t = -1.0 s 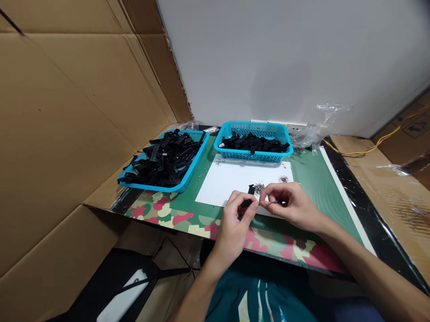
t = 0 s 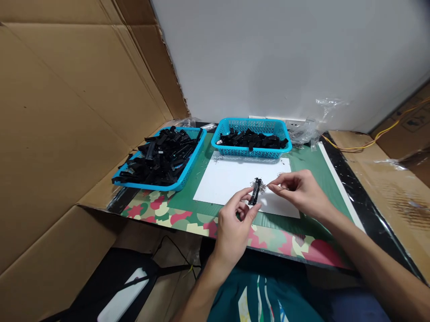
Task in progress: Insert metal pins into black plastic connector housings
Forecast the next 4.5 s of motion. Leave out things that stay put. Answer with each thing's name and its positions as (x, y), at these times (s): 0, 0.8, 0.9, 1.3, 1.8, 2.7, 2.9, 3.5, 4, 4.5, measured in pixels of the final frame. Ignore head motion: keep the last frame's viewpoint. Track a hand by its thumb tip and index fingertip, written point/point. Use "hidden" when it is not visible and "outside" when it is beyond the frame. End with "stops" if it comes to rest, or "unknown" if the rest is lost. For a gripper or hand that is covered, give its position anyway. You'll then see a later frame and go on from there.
black plastic connector housing: (255, 191) (272, 205) (272, 205) (272, 205) (272, 205) (258, 197) (244, 186) (242, 183) stops
thin metal pin: (266, 186) (278, 197) (277, 197) (278, 197) hidden hidden hidden hidden hidden hidden
left hand: (258, 203)/(254, 190) (274, 216)/(278, 208) (275, 217)/(278, 208) (272, 215)/(277, 209) (269, 215)/(277, 210) (259, 204)/(259, 196) (247, 198)/(250, 196) (245, 196)/(249, 193) stops
right hand: (268, 186)/(269, 191) (278, 198)/(281, 205) (278, 199)/(280, 206) (278, 198)/(278, 203) (281, 181)/(282, 185) (276, 169)/(273, 174) (266, 175)/(263, 176) (262, 173)/(261, 175) (261, 172)/(259, 173) (257, 173)/(258, 177)

